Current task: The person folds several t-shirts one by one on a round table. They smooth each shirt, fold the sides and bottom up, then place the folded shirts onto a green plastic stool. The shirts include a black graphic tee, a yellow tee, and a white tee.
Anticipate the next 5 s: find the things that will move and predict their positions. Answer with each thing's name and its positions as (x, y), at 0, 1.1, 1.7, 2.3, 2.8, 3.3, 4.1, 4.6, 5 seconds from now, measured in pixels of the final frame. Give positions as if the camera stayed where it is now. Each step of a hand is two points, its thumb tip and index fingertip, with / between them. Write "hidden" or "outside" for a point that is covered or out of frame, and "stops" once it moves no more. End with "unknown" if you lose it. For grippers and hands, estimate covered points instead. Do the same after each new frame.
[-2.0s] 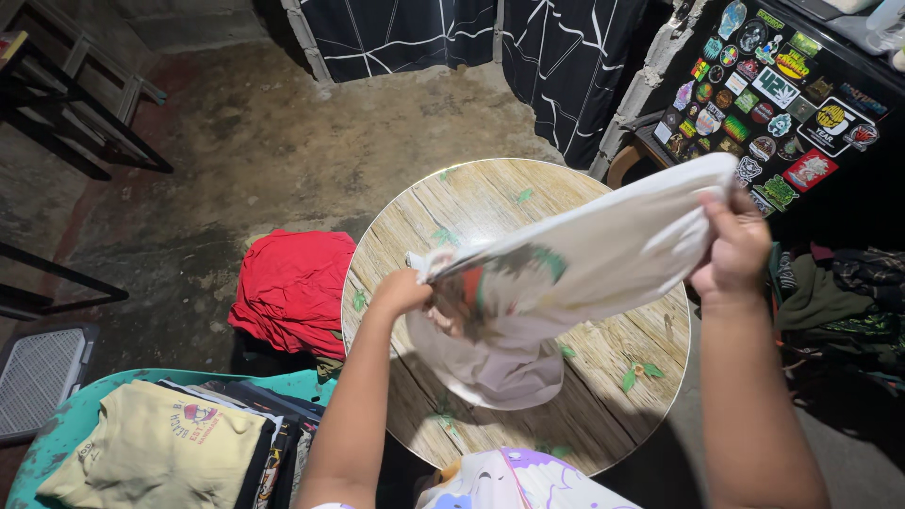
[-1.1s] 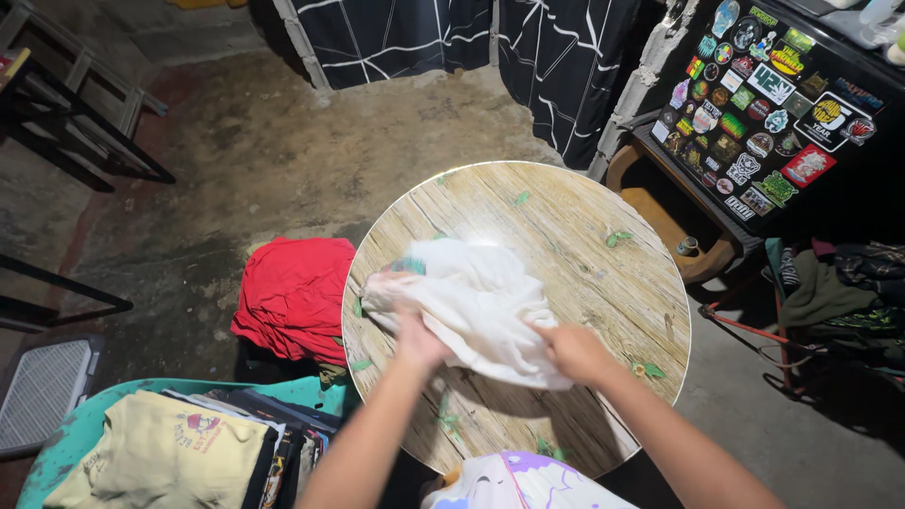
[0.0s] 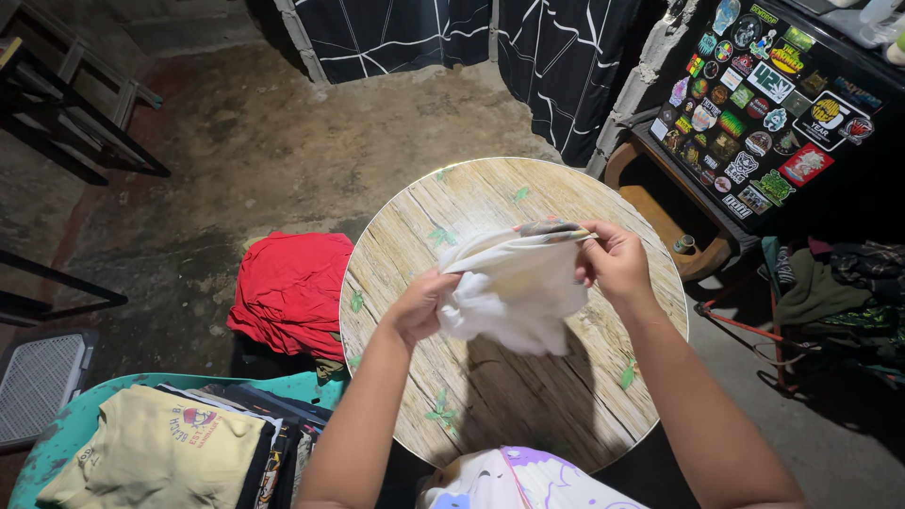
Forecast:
white graphic t-shirt: (515, 286) (496, 301) (498, 302) (498, 308) (482, 301) (507, 303) (524, 284) (513, 285) (501, 239)
left hand: (463, 277)/(481, 266) (488, 310)/(492, 278) (491, 299)/(489, 280) (464, 297)/(502, 282) (397, 259)/(483, 253) (460, 322)/(469, 284) (458, 285)/(460, 261) (463, 253)/(453, 253) (323, 192)/(314, 201)
right hand: (580, 233)/(568, 227) (584, 253)/(587, 252) (551, 253)/(550, 252) (529, 277)/(524, 266) (537, 283)/(529, 281) (590, 247)/(586, 250) (484, 295)/(476, 277) (536, 257)/(524, 235) (685, 191)/(685, 187)

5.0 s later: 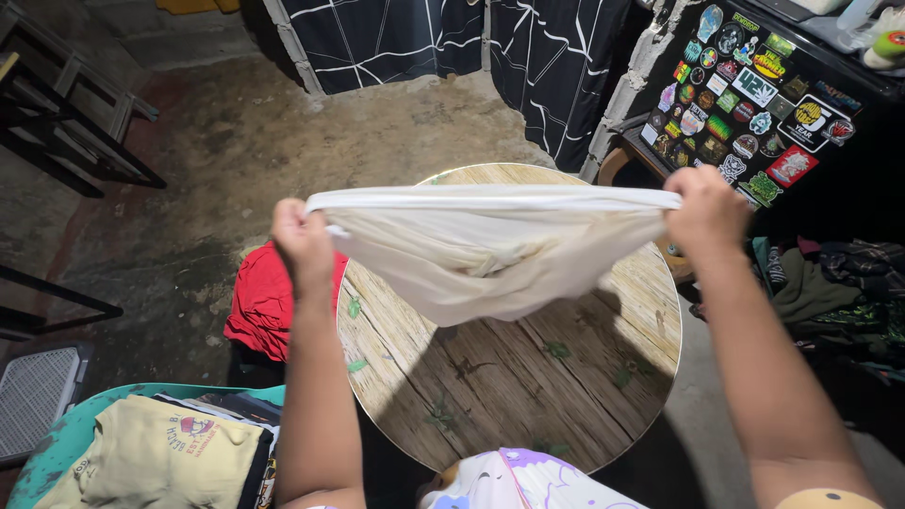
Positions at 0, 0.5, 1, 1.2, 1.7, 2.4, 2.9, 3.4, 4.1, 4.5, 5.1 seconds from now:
white graphic t-shirt: (492, 247) (493, 274) (494, 275) (498, 274) (506, 276) (510, 284) (507, 288) (507, 298) (487, 100) (494, 262) (517, 271)
left hand: (317, 206)/(309, 214) (314, 254)/(328, 252) (306, 252)/(314, 250) (309, 258)/(311, 252) (330, 269)/(329, 262) (319, 268)/(326, 262) (331, 280)/(338, 276) (357, 311)/(370, 315) (222, 151)/(222, 126) (333, 360)/(343, 338) (469, 375)/(470, 364)
right hand: (667, 197)/(667, 194) (651, 251)/(641, 242) (643, 275)/(637, 267) (667, 259)/(662, 249) (660, 291)/(667, 277) (684, 270)/(677, 269) (672, 272)/(668, 268) (649, 306)/(649, 307) (771, 59)/(768, 50) (703, 293)/(697, 286) (482, 389)/(477, 351)

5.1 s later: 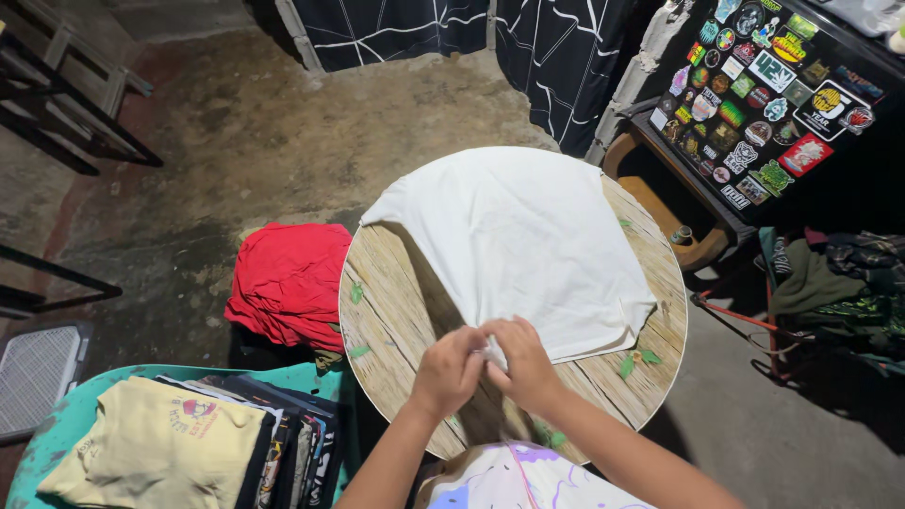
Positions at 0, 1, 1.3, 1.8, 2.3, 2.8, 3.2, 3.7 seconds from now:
white graphic t-shirt: (526, 252) (519, 307) (534, 286) (523, 92) (511, 276) (504, 274) (507, 262) (500, 256)
left hand: (475, 355)/(476, 344) (435, 407)/(431, 389) (369, 289)/(365, 283) (269, 89)/(261, 76) (346, 366)/(356, 355) (351, 345)/(358, 333) (369, 315)/(359, 326) (360, 310)/(361, 302)
right hand: (488, 369)/(484, 332) (830, 365)/(829, 359) (734, 247)/(721, 243) (859, 91)/(848, 87) (721, 362)/(711, 350) (702, 310)/(688, 313) (648, 309)/(654, 317) (697, 296)/(692, 290)

